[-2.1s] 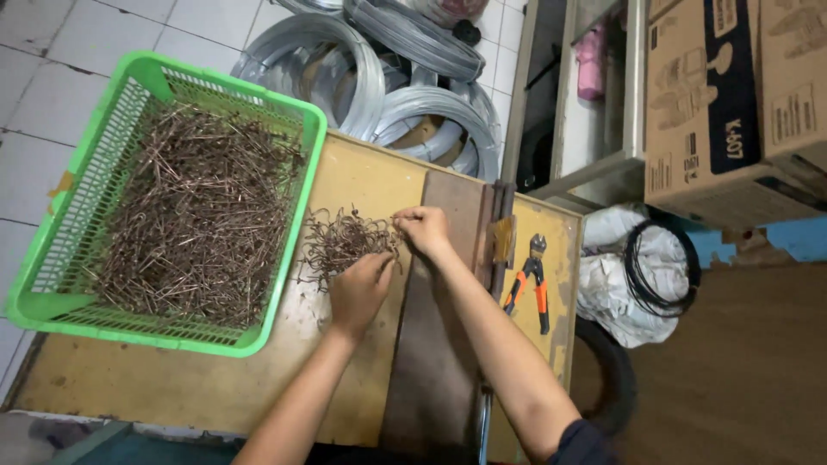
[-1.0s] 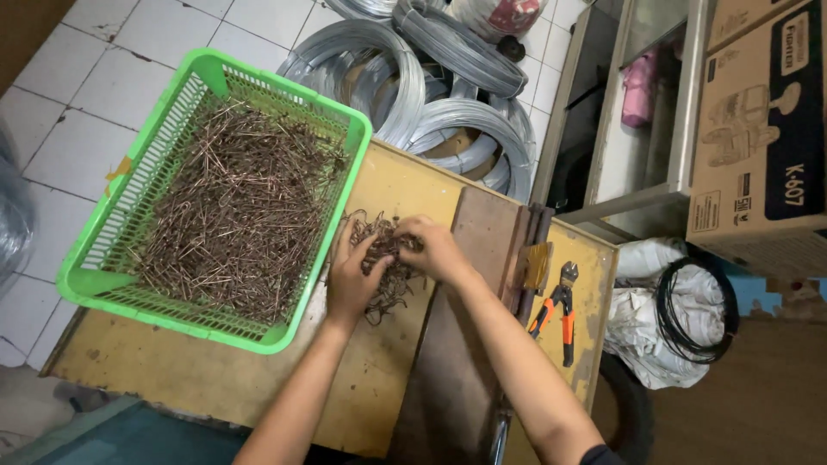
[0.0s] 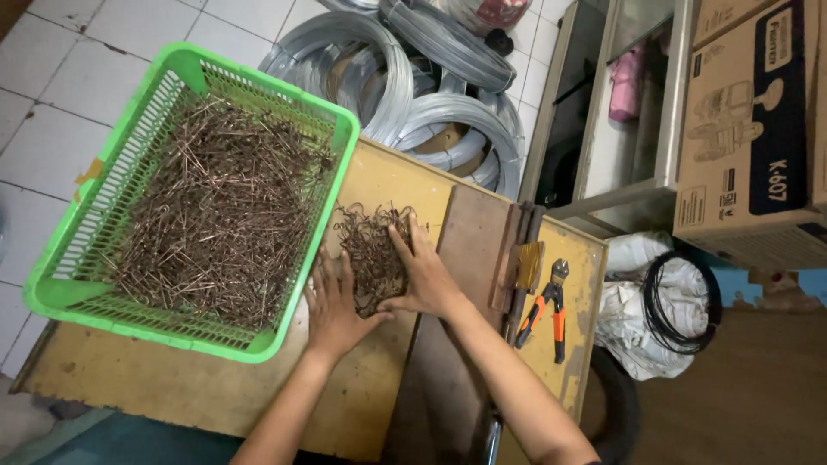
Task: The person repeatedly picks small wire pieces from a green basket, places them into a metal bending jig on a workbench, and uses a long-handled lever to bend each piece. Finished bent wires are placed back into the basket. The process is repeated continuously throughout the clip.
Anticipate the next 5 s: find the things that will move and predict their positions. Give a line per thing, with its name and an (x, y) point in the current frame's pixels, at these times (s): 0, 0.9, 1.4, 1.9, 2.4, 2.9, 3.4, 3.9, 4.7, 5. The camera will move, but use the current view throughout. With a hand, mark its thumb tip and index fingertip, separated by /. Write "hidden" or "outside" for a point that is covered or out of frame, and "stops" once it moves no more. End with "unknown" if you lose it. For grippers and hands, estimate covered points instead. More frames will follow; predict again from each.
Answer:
pile of bent wire hooks: (373, 256) (367, 248) (388, 240) stops
long metal bending lever: (499, 403) (499, 403) (499, 403) (499, 403) (499, 403) (511, 413) (534, 423) (530, 417) (539, 418) (537, 417)
small copper-colored wire piece: hidden hidden (262, 254) (353, 243) (474, 287) (509, 280) (511, 275) (510, 275) stops
left hand: (389, 312)/(345, 250) (393, 328)/(394, 302) (257, 271)/(241, 251) (338, 268)/(341, 254) (462, 293)/(466, 285) (496, 283)/(497, 279) (495, 276)/(498, 270) (493, 279)/(496, 273) (488, 276)/(492, 274) (485, 277)/(491, 274)
right hand: (378, 302)/(386, 223) (370, 218)/(369, 206) (274, 255)/(275, 245) (372, 224)/(373, 220) (541, 342)/(550, 340) (512, 371)/(524, 370) (534, 373)/(544, 379) stops

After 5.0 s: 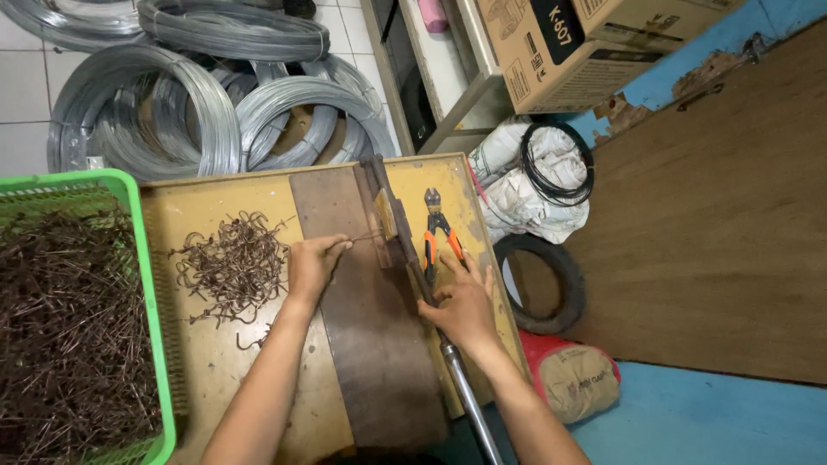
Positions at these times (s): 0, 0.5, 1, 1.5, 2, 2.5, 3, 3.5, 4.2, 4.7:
small copper-colored wire piece: (363, 238) (361, 233) (361, 237) (364, 236) (360, 233) (355, 231) (361, 230) (365, 229) (374, 234) (377, 224)
left hand: (347, 247)/(351, 242) (346, 246)/(351, 239) (344, 250)/(350, 244) (348, 242)/(352, 237) (345, 243)/(349, 237) (337, 243)/(343, 235) (343, 240)/(350, 230) (346, 242)/(354, 231) (363, 240)/(368, 230) (365, 228)/(371, 222)

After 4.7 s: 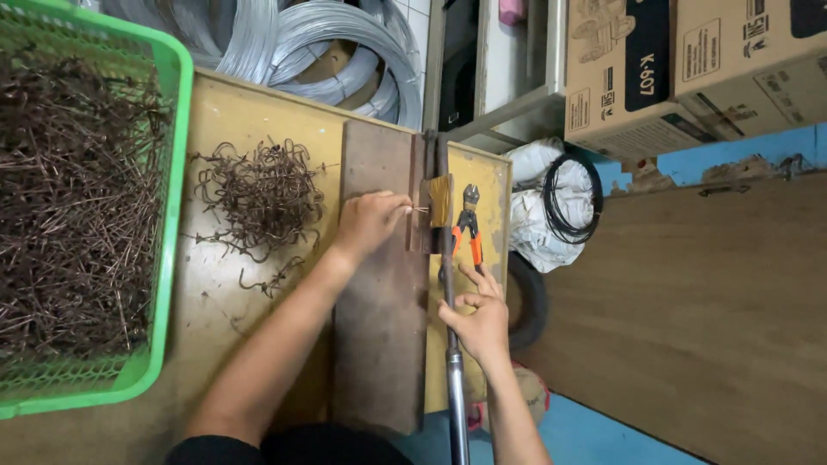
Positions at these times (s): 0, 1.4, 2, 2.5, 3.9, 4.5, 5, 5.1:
long metal bending lever: (454, 351) (433, 355) (434, 353) (433, 362) (421, 339) stops
left hand: (404, 208)/(412, 204) (417, 214)/(422, 206) (416, 213)/(423, 206) (418, 214)/(421, 205) (430, 211)/(427, 208) stops
right hand: (439, 307)/(450, 310) (426, 304)/(438, 311) (427, 305)/(439, 311) (421, 327)/(421, 342) (417, 318)/(412, 340) stops

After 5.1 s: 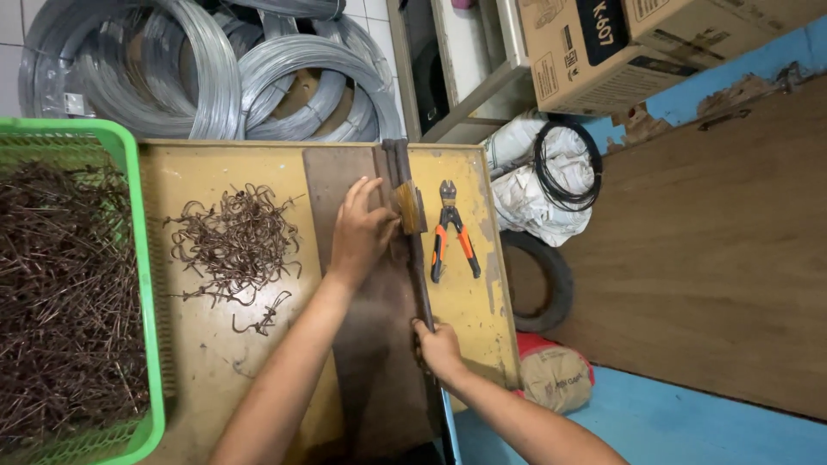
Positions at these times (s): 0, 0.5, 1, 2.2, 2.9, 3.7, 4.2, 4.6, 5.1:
pile of bent wire hooks: (235, 242) (235, 242) (235, 242) (235, 242) (235, 242) (235, 242) (229, 239) (221, 258) (245, 244)
long metal bending lever: (432, 341) (434, 348) (438, 355) (441, 357) (428, 360) stops
small copper-colored wire piece: (398, 220) (399, 223) (396, 225) (385, 270) (351, 288) (243, 290) hidden hidden hidden
left hand: (396, 224)/(393, 220) (397, 225)/(393, 223) (394, 229)/(392, 226) (380, 275)/(375, 272) (344, 296)/(341, 291) (224, 300)/(220, 293) (212, 295)/(215, 286) (217, 339)/(212, 330) (96, 391)/(79, 377)
right hand: (415, 324)/(415, 346) (419, 323)/(436, 328) (421, 324)/(440, 329) (426, 325)/(443, 332) (405, 317)/(424, 308) (266, 277)/(259, 265) (244, 271)/(245, 262) (152, 276)/(150, 272) (124, 336)/(122, 331)

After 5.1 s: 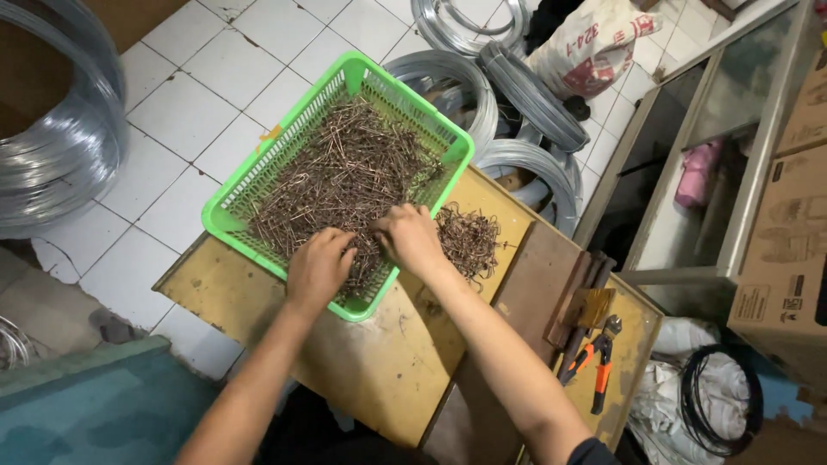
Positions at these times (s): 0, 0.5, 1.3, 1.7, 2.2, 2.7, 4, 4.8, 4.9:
long metal bending lever: (527, 440) (527, 440) (527, 440) (527, 440) (527, 440) (541, 455) (566, 458) stops
small copper-colored wire piece: hidden hidden (394, 220) (444, 257) (522, 306) (568, 318) (584, 317) (589, 324) (589, 323)
left hand: (352, 254)/(352, 239) (354, 255)/(357, 243) (374, 215)/(373, 213) (445, 259)/(445, 251) (500, 315)/(506, 309) (553, 311)/(551, 311) (571, 310)/(569, 309) (587, 321)/(583, 323) (590, 322)/(585, 321)
right hand: (382, 237)/(381, 234) (390, 211)/(389, 204) (418, 230)/(416, 226) (434, 264)/(434, 257) (527, 368)/(528, 362) (545, 423)/(558, 432) (576, 424)/(582, 434) (581, 421)/(591, 429) (581, 422)/(593, 429)

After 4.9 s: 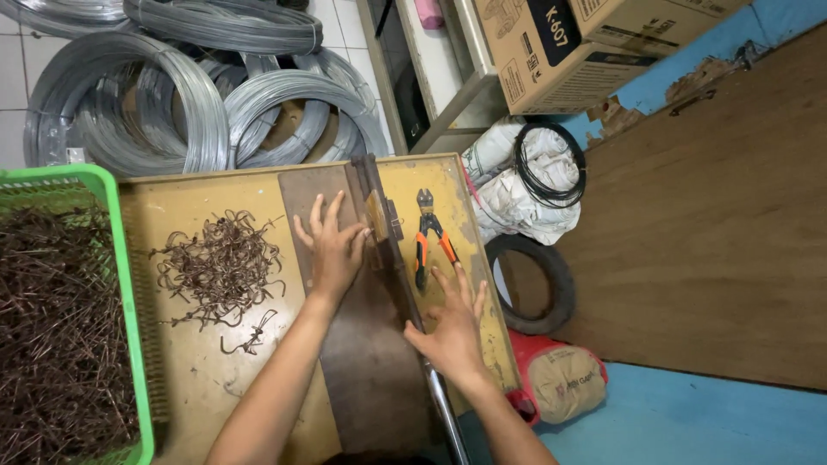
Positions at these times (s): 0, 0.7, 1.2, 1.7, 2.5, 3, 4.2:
left hand: (369, 230)/(365, 232) (371, 227)/(368, 225) (372, 225)/(369, 225) (371, 225)/(367, 226) (373, 225)/(371, 224) (373, 223)/(372, 225) (385, 222)/(379, 222)
right hand: (408, 328)/(424, 321) (411, 329)/(426, 328) (410, 330)/(424, 330) (407, 327)/(421, 333) (403, 330)/(417, 352) (405, 331)/(410, 354) (413, 331)/(414, 344)

